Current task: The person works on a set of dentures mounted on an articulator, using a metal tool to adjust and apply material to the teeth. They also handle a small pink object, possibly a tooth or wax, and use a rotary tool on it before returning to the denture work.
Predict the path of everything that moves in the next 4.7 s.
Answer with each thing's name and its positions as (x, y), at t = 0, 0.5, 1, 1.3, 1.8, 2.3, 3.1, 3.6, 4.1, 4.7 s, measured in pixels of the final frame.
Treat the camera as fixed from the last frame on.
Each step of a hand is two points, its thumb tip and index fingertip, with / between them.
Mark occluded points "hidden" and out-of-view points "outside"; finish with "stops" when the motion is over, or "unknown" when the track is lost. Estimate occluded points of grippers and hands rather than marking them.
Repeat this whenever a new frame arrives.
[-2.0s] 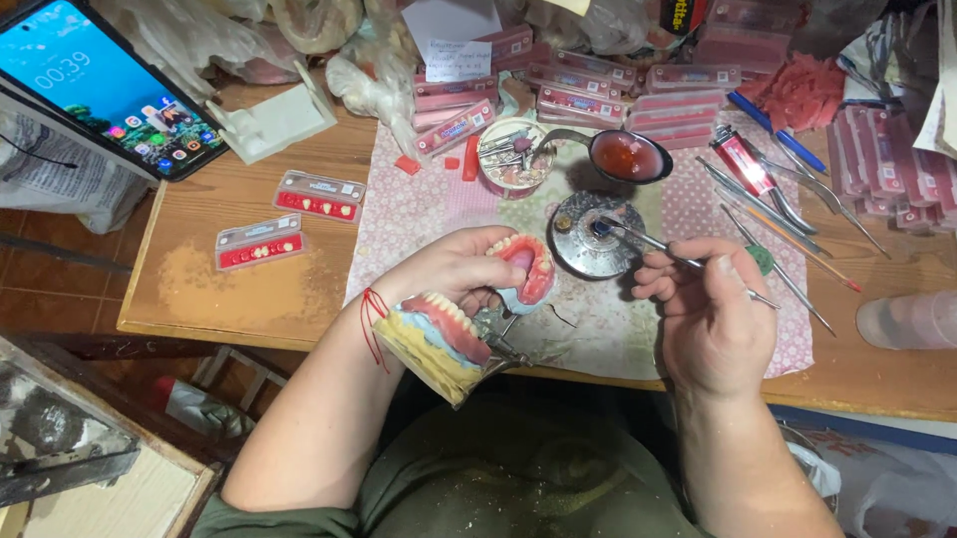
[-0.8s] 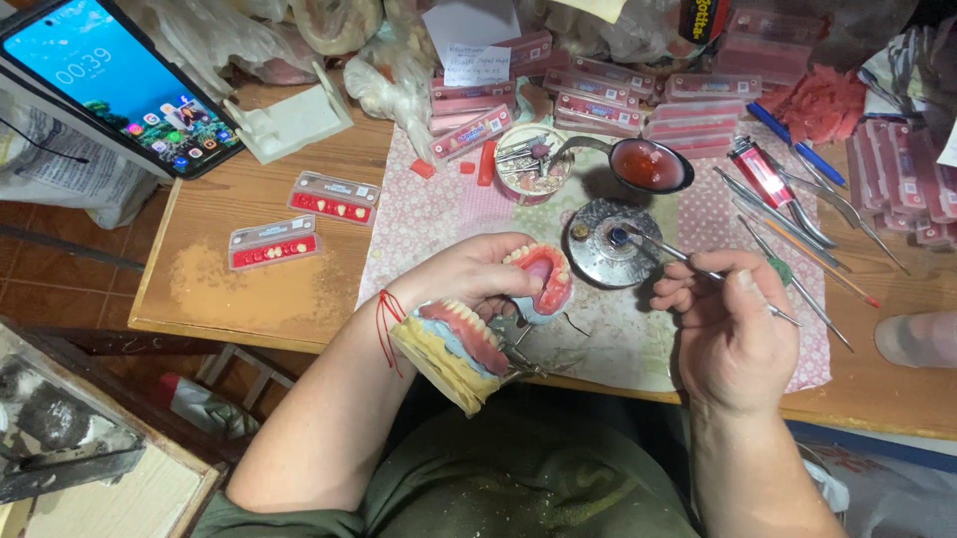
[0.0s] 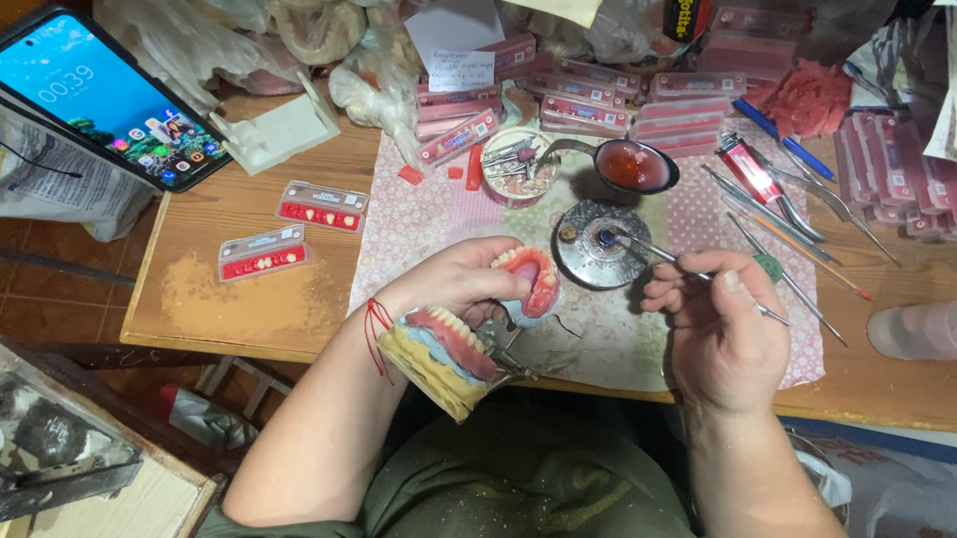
metal wax spatula: (701, 276) (698, 278) (635, 319) (632, 318) (632, 316) (629, 318) (632, 329) (630, 335) (632, 337) (640, 331)
right hand: (723, 276)/(692, 267) (714, 282)/(683, 260) (661, 332)/(622, 306) (660, 329)/(621, 308) (659, 322)/(622, 305) (657, 322)/(618, 309) (658, 333)/(615, 319) (649, 341)/(614, 328) (651, 340)/(614, 332) (661, 340)/(636, 326)

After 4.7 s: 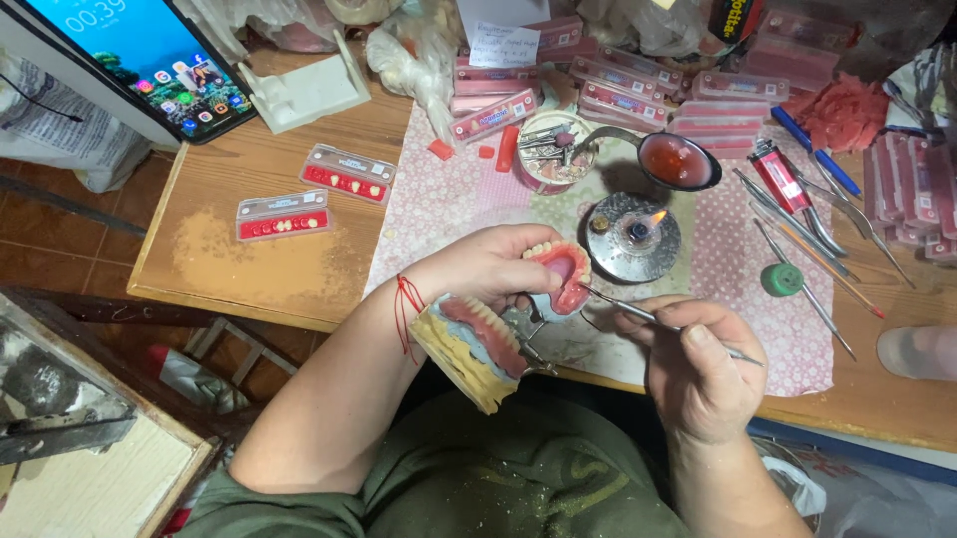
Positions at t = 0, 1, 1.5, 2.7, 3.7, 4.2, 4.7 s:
metal wax spatula: (670, 324) (777, 251) (794, 219) (781, 212) (686, 311) (674, 336) (666, 342)
right hand: (692, 335)/(666, 319) (807, 250)/(776, 236) (842, 210)/(789, 205) (815, 209)/(776, 198) (722, 311)/(679, 303) (692, 356)/(663, 335) (679, 367)/(651, 344)

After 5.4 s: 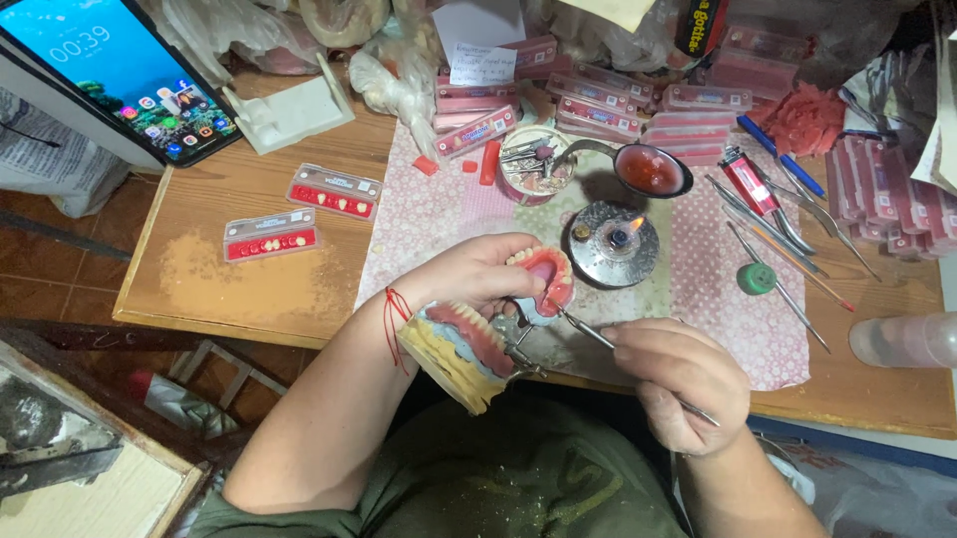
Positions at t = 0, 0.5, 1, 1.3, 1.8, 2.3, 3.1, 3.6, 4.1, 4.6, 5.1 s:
dentures on articulator: (492, 324) (492, 325) (491, 325) (490, 325) (489, 323) (489, 323) (456, 309) (282, 298) (263, 311) (283, 308) (339, 305)
metal wax spatula: (637, 363) (641, 365) (654, 363) (655, 360) (657, 350) (785, 251) (717, 282) (709, 290) stops
left hand: (542, 285)/(546, 279) (544, 285)/(550, 278) (544, 284)/(551, 279) (542, 284)/(545, 279) (543, 283)/(550, 278) (546, 284)/(550, 277) (495, 242)/(501, 209) (256, 232)/(245, 208) (219, 247)/(196, 217) (244, 250)/(226, 221) (294, 244)/(279, 215)
right hand: (652, 385)/(618, 359) (655, 386)/(624, 361) (670, 380)/(637, 361) (669, 375)/(637, 354) (673, 370)/(643, 347) (794, 249)/(768, 233) (715, 282)/(715, 268) (608, 327)/(596, 323) (380, 260)/(375, 249) (388, 280)/(397, 266) (429, 266)/(428, 256)

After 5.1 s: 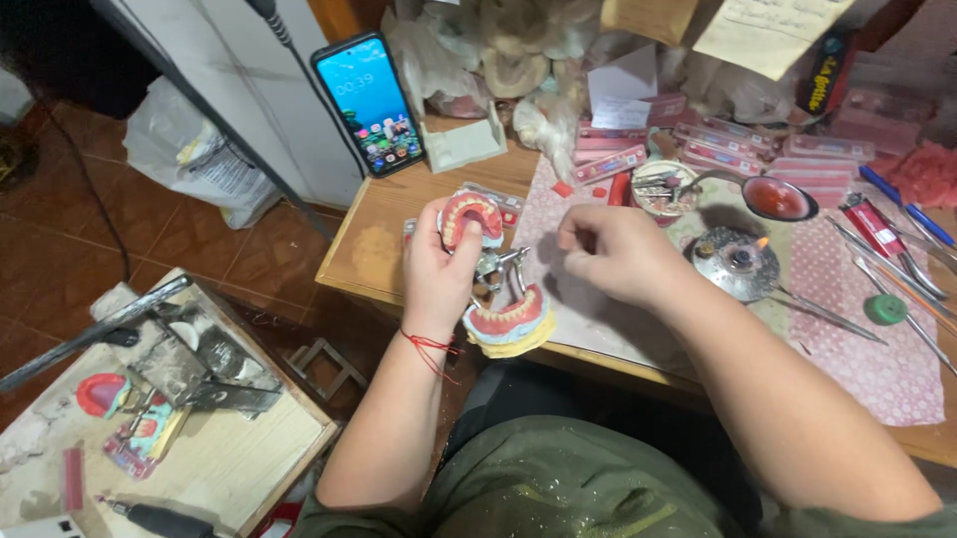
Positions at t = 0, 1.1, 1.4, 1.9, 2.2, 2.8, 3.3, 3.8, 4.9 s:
dentures on articulator: (496, 279) (630, 295) (632, 294) (628, 296) (630, 297) (632, 299) (631, 300) (609, 287) (642, 303)
small artificial tooth: hidden (657, 237) (643, 242) (638, 246) (641, 245) (650, 248) (650, 246) hidden hidden
left hand: (473, 227)/(465, 205) (611, 243)/(604, 213) (614, 241)/(605, 211) (608, 244)/(602, 213) (610, 245)/(604, 214) (618, 254)/(610, 217) (618, 255)/(611, 218) (591, 232)/(583, 205) (634, 255)/(656, 233)
right hand: (568, 259)/(568, 252) (649, 242)/(661, 223) (638, 248)/(649, 225) (636, 250)/(655, 224) (639, 246)/(649, 231) (651, 250)/(657, 241) (650, 251)/(653, 238) (699, 288)/(701, 221) (625, 369)/(695, 254)

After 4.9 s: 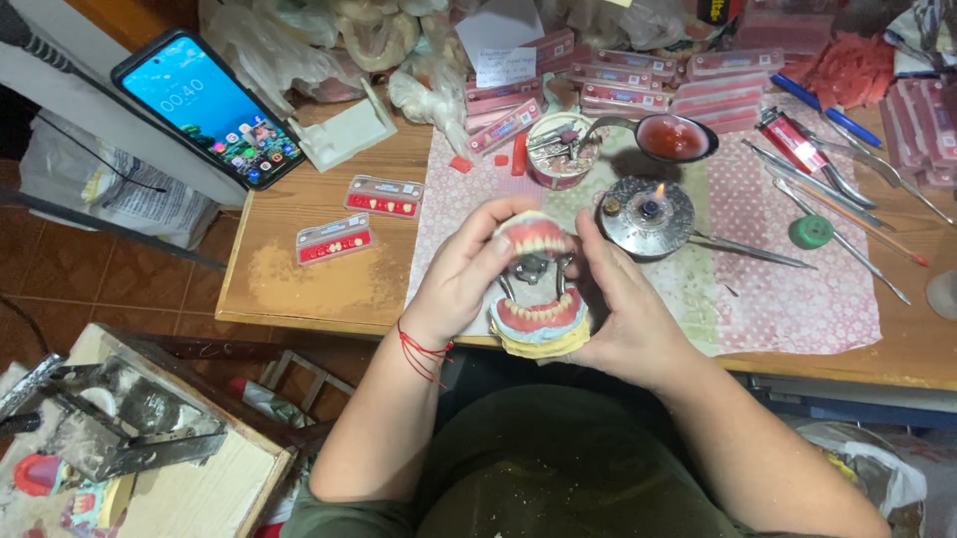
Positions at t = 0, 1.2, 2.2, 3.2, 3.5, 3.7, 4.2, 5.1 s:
left hand: (510, 240)/(537, 206) (551, 357)/(542, 255) (543, 342)/(528, 248) (538, 269)/(559, 235) (510, 262)/(550, 232) (522, 284)/(557, 240) (526, 297)/(559, 248) (533, 302)/(563, 254)
right hand: (540, 354)/(586, 220) (542, 333)/(578, 269) (551, 327)/(569, 301) (560, 319)/(569, 311) (570, 326)/(574, 321) (572, 335)/(586, 306) (559, 294)/(564, 288) (561, 287)/(564, 289)

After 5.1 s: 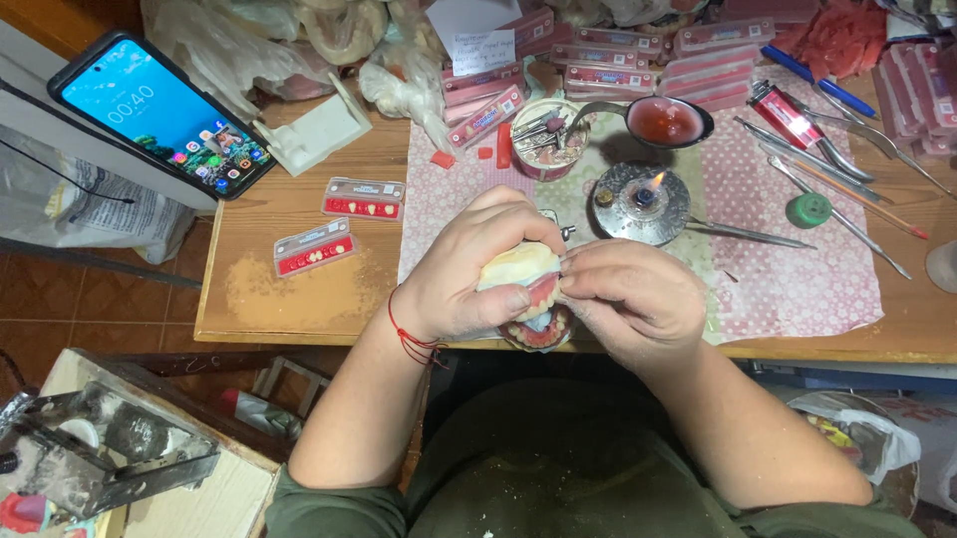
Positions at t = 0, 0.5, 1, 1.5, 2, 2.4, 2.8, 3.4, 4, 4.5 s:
left hand: (533, 310)/(561, 253) (535, 311)/(562, 254) (535, 312)/(563, 254) (527, 308)/(562, 249) (533, 310)/(563, 252) (530, 304)/(562, 250) (530, 298)/(560, 244) (529, 298)/(561, 244) (505, 272)/(544, 219) (535, 295)/(564, 241)
right hand: (560, 288)/(564, 290) (560, 291)/(563, 293) (563, 289)/(564, 292) (561, 289)/(569, 290) (562, 289)/(568, 287) (562, 289)/(570, 283) (562, 288)/(568, 286) (562, 286)/(568, 284) (540, 347)/(576, 267) (543, 364)/(594, 257)

